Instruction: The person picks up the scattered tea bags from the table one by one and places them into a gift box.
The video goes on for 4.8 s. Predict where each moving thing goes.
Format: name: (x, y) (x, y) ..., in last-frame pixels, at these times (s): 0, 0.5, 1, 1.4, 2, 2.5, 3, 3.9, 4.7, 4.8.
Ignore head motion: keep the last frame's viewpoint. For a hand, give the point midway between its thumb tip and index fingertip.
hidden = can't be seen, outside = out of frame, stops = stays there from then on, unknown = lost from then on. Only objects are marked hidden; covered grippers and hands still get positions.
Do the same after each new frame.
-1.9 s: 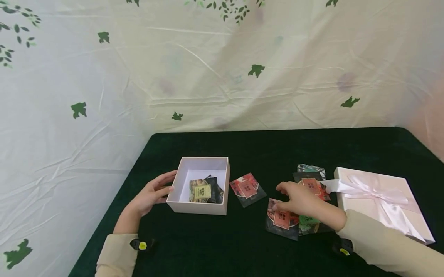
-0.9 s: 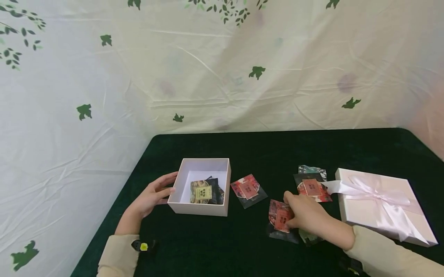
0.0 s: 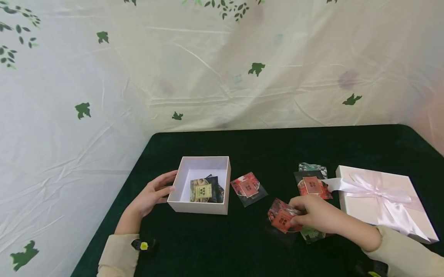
red and black tea bag: (282, 222) (278, 204) (263, 178) (245, 171) (218, 173) (209, 187) stops
right hand: (289, 219) (289, 202) (275, 177) (255, 170) (228, 172) (213, 178) (216, 177) (243, 184) (272, 199) (275, 201)

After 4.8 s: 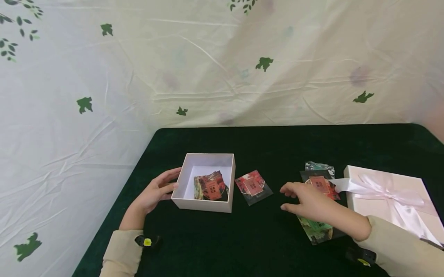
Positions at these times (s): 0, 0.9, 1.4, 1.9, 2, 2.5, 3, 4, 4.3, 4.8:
green and black tea bag: (318, 229) (317, 225) (320, 227) (327, 232) (327, 232) (320, 237) (310, 227) (274, 193) (256, 181) (230, 170)
right hand: (281, 201) (306, 216) (308, 218) (310, 219) (311, 221) (310, 218) (307, 208) (282, 176) (267, 166) (242, 158)

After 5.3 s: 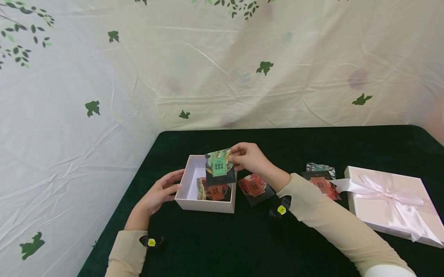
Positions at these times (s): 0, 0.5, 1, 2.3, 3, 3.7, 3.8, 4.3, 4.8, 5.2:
green and black tea bag: (220, 167) (218, 172) (204, 186) stops
pink-red and black tea bag: (256, 189) (256, 189) (256, 189) (254, 187) (254, 188) (255, 189) (255, 189) (257, 178) (253, 166) (236, 161)
right hand: (229, 156) (225, 159) (233, 159) (254, 175) (256, 177) (260, 178) (261, 178) (261, 166) (258, 153) (243, 149)

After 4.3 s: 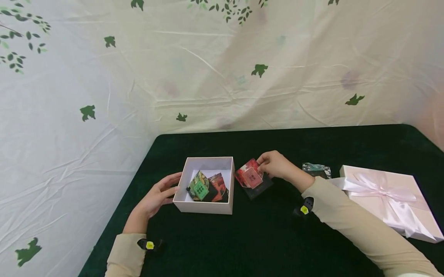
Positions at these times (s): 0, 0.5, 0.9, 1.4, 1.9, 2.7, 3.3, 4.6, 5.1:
pink-red and black tea bag: (254, 178) (249, 166) (233, 162) (217, 163) (216, 169) (201, 187) stops
right hand: (258, 167) (254, 154) (239, 150) (224, 151) (221, 156) (226, 152) (247, 146) (294, 174) (315, 175)

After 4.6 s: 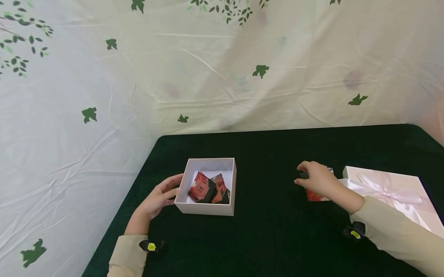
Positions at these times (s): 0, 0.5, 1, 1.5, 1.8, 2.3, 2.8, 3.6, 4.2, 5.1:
orange-red and black tea bag: (314, 194) (321, 188) (320, 187) (318, 187) (317, 186) (312, 186) (295, 178) (251, 167) (226, 170) (200, 192)
right hand: (296, 175) (317, 177) (321, 181) (320, 180) (322, 178) (317, 177) (301, 168) (260, 157) (235, 161) (225, 165)

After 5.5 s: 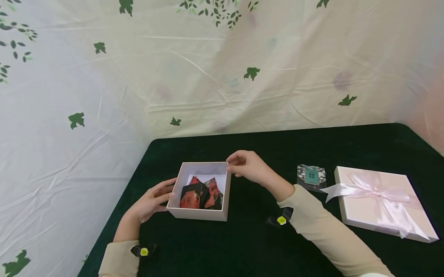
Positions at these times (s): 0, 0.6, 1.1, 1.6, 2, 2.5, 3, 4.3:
teal and black tea bag: (312, 178) (312, 178) (312, 178) (312, 178) (312, 178) (306, 182) (305, 181) (301, 181)
right hand: (228, 165) (262, 158) (286, 156) (299, 158) (306, 162) (311, 169) (313, 173) (309, 164)

